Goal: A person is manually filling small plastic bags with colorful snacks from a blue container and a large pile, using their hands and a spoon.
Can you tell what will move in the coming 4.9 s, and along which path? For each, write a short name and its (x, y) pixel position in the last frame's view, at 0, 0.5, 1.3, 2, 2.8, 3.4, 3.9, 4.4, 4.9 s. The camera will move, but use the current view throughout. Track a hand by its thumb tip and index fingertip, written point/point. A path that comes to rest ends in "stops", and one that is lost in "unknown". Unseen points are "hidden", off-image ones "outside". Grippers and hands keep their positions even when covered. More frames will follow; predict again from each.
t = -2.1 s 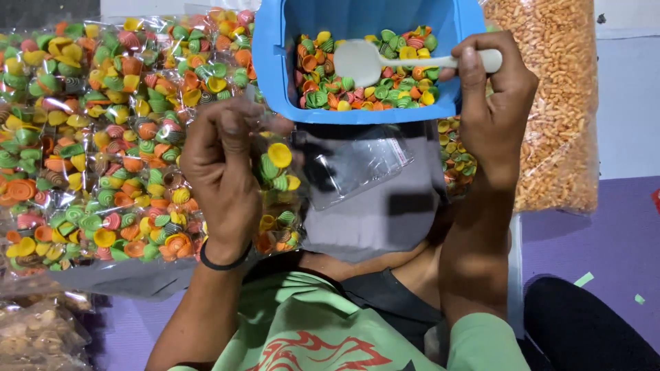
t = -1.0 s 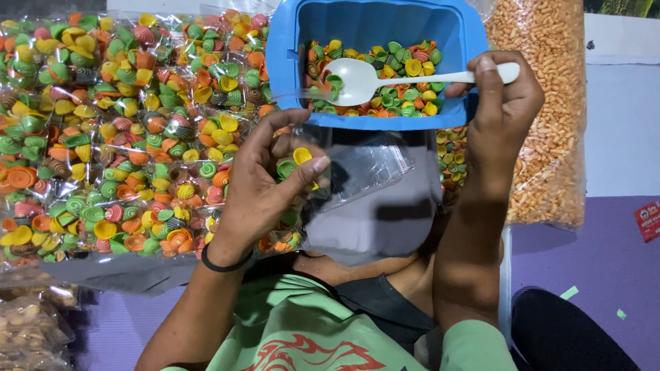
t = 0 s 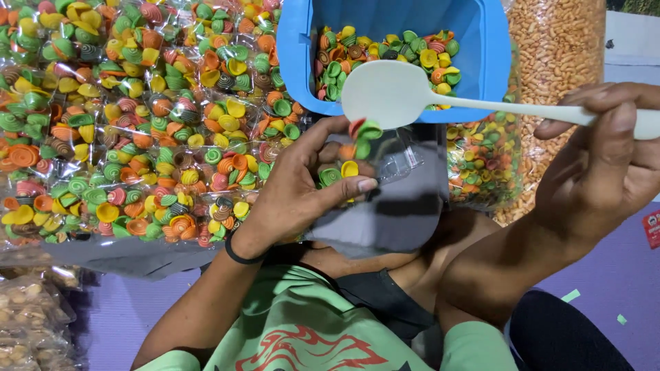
white plastic spoon: (469, 104) (458, 60) (409, 80) (438, 69) (467, 101) (439, 53) (416, 64) (416, 74) (465, 70)
small clear plastic snack bag: (342, 165) (317, 135) (299, 130) (315, 148) (340, 162) (309, 120) (304, 121) (302, 128) (320, 142)
left hand: (368, 187)/(358, 128) (326, 150)/(329, 130) (327, 150)/(312, 94) (336, 163)/(326, 105) (361, 183)/(353, 121) (322, 137)/(318, 94) (310, 127)/(308, 89) (321, 138)/(304, 86) (342, 161)/(330, 100)
right hand: (628, 111)/(596, 102) (529, 60)/(522, 59) (485, 59)/(476, 62) (539, 55)/(528, 56) (617, 111)/(611, 94) (496, 53)/(490, 53) (481, 57)/(476, 59) (493, 56)/(483, 61) (577, 61)/(572, 60)

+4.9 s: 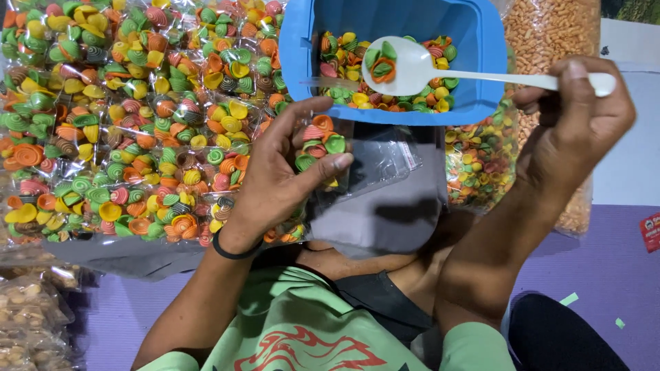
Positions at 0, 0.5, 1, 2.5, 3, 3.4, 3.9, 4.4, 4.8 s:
white plastic spoon: (464, 75) (492, 73) (459, 70) (465, 77) (445, 75) (443, 73) (424, 70) stops
small clear plastic snack bag: (323, 144) (345, 148) (330, 149) (336, 132) (329, 89) (336, 64) (357, 118) (360, 132) (342, 142)
left hand: (344, 163)/(332, 103) (344, 142)/(358, 126) (319, 125)/(336, 109) (330, 128)/(340, 114) (330, 100)/(319, 69) (314, 79)/(316, 58) (349, 98)/(350, 89) (350, 123)/(357, 107) (335, 120)/(343, 114)
right hand: (573, 66)/(569, 65) (612, 75)/(616, 70) (554, 60)/(546, 56) (523, 76)/(528, 74) (501, 76)/(515, 72) (502, 72)/(516, 68) (499, 83)/(512, 69) (382, 112)/(387, 105) (371, 126)/(377, 120)

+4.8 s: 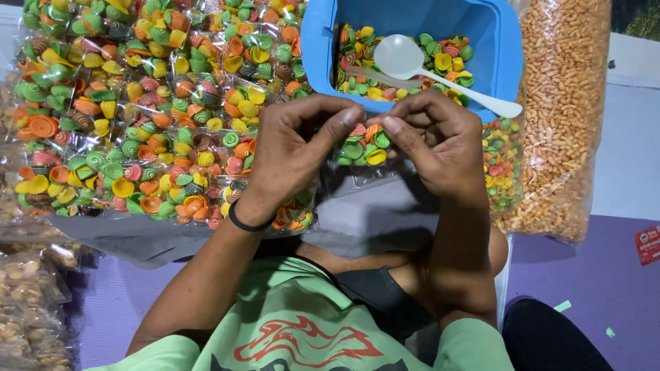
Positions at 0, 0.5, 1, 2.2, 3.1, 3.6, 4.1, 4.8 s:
small clear plastic snack bag: (364, 139) (362, 146) (363, 140) (116, 86) (113, 72) stops
small clear plastic snack bag: hidden hidden hidden hidden (390, 155) (405, 161) (426, 162) (319, 129)
left hand: (356, 117)/(363, 113) (347, 126)/(357, 106) (356, 133)/(356, 116) (143, 83)/(116, 74) (258, 118)/(247, 106) (334, 158)/(330, 136) (412, 179)/(416, 169) (317, 106)/(319, 119)
right hand: (388, 126)/(395, 121) (391, 131)/(400, 100) (380, 141)/(384, 116) (427, 143)/(443, 109) (424, 154)/(437, 157) (470, 149)/(474, 142) (451, 165)/(454, 151) (478, 102)/(482, 100)

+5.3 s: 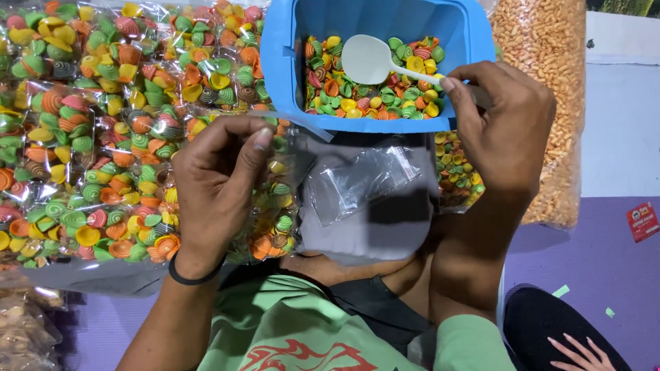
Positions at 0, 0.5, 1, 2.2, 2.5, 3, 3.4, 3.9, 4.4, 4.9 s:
white plastic spoon: (407, 72) (393, 87) (397, 83) (447, 101) (441, 113) (437, 117) (431, 124) (426, 61) (399, 66) (384, 66)
small clear plastic snack bag: (284, 157) (287, 155) (288, 163) (310, 165) (309, 169) (323, 175) (333, 175) (298, 153) (270, 171) (270, 171)
left hand: (267, 137)/(272, 131) (270, 136)/(273, 132) (271, 136)/(270, 116) (309, 149)/(305, 129) (304, 145)/(305, 138) (324, 170)/(316, 125) (339, 187)/(338, 134) (298, 147)/(297, 131) (242, 128)/(267, 121) (240, 134)/(268, 112)
right hand: (452, 81)/(455, 74) (432, 82)/(433, 77) (466, 60)/(457, 71) (597, 77)/(564, 91) (592, 82)/(564, 96) (576, 90)/(555, 94) (563, 125)/(537, 117) (506, 57)/(491, 56) (457, 55)/(446, 58) (432, 65)/(424, 63)

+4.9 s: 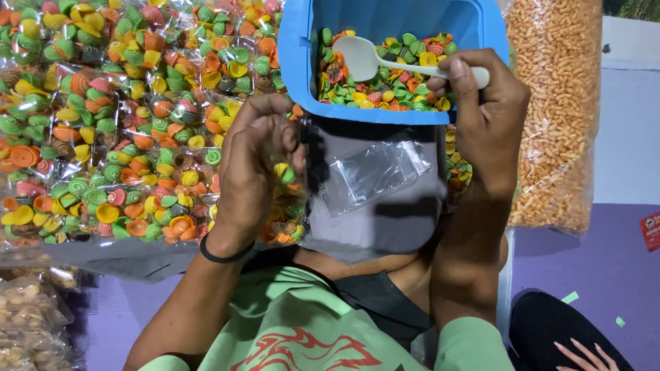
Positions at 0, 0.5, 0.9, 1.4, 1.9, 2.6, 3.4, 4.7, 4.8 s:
white plastic spoon: (402, 66) (409, 66) (409, 72) (396, 74) (420, 80) (473, 96) (481, 62) (398, 75) (402, 79)
small clear plastic snack bag: (287, 160) (302, 164) (293, 157) (291, 144) (300, 149) (333, 158) (318, 139) (304, 138) (298, 140)
left hand: (262, 122)/(289, 103) (290, 123)/(321, 118) (281, 148)/(298, 101) (280, 122)/(290, 93) (292, 127)/(298, 103) (347, 169)/(344, 121) (333, 152)/(316, 110) (318, 140)/(317, 108) (327, 158)/(317, 108)
right hand: (451, 65)/(443, 63) (473, 57)/(460, 62) (474, 59)/(462, 65) (462, 62)/(451, 67) (507, 64)/(492, 66) (609, 96)/(591, 96) (600, 92)/(584, 81) (456, 66)/(445, 68) (467, 63)/(454, 73)

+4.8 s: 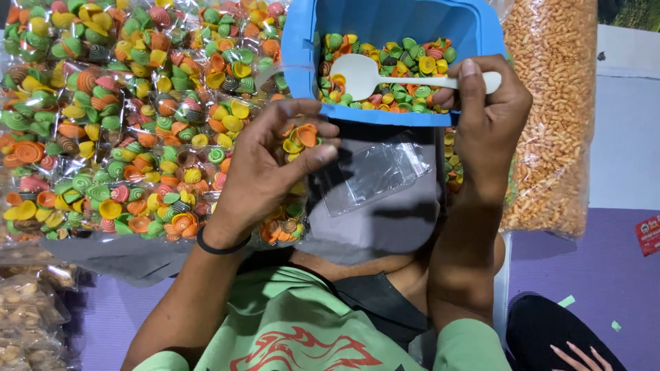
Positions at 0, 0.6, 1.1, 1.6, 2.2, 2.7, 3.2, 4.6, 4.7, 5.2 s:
white plastic spoon: (402, 80) (411, 83) (452, 74) (481, 91) (460, 96) (495, 50) (445, 68) (419, 87) stops
small clear plastic snack bag: (301, 138) (302, 143) (316, 153) (348, 166) (342, 158) (341, 131) (334, 134) (352, 135) (352, 136) (347, 139)
left hand: (329, 156)/(320, 107) (330, 159)/(318, 100) (344, 173)/(337, 110) (374, 192)/(378, 130) (369, 182)/(364, 127) (337, 124)/(359, 109) (355, 159)/(347, 103) (337, 122)/(355, 119) (337, 120)/(355, 117) (333, 117)/(342, 109)
right hand: (466, 65)/(453, 74) (482, 62)/(469, 71) (548, 59)/(536, 66) (619, 91)/(605, 90) (587, 100)/(559, 98) (628, 96)/(596, 75) (519, 62)/(508, 65) (382, 124)/(385, 120) (384, 122)/(387, 116) (373, 127)/(374, 113)

